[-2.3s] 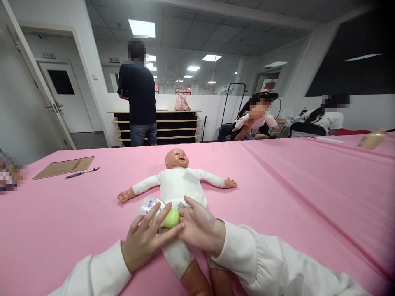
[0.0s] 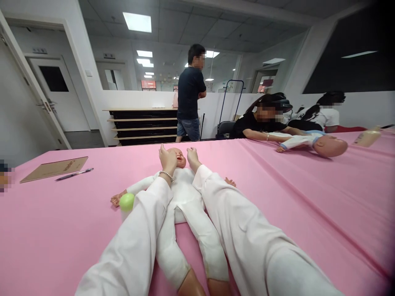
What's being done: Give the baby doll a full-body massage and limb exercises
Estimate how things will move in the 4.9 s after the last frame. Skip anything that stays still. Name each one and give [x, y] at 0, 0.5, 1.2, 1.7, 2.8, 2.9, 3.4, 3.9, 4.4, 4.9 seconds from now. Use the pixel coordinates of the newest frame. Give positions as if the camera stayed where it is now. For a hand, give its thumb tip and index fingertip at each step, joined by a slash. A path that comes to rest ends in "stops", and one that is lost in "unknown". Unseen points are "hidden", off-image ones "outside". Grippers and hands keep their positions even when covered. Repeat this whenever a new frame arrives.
right hand: [188, 149]/[188, 146] [175, 153]/[176, 148] unknown

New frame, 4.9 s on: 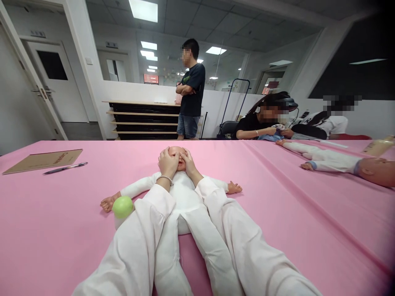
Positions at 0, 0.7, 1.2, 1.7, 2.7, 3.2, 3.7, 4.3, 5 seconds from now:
left hand: [177, 153]/[169, 147] [175, 151]/[168, 147] [177, 152]/[168, 147] [176, 152]/[168, 147] [172, 152]/[168, 147] [166, 152]/[164, 149] [180, 163]/[169, 154] stops

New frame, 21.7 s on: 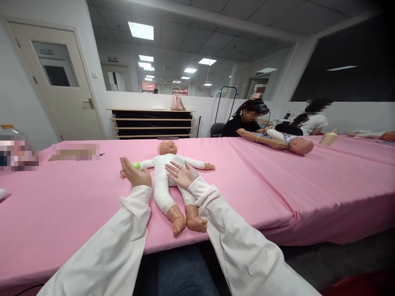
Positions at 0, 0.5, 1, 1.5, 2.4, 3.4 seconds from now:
left hand: [144, 167]/[128, 159] [183, 182]/[186, 168] [179, 179]/[180, 164] [173, 160]/[177, 160] [178, 169]/[184, 170] [178, 171]/[182, 170]

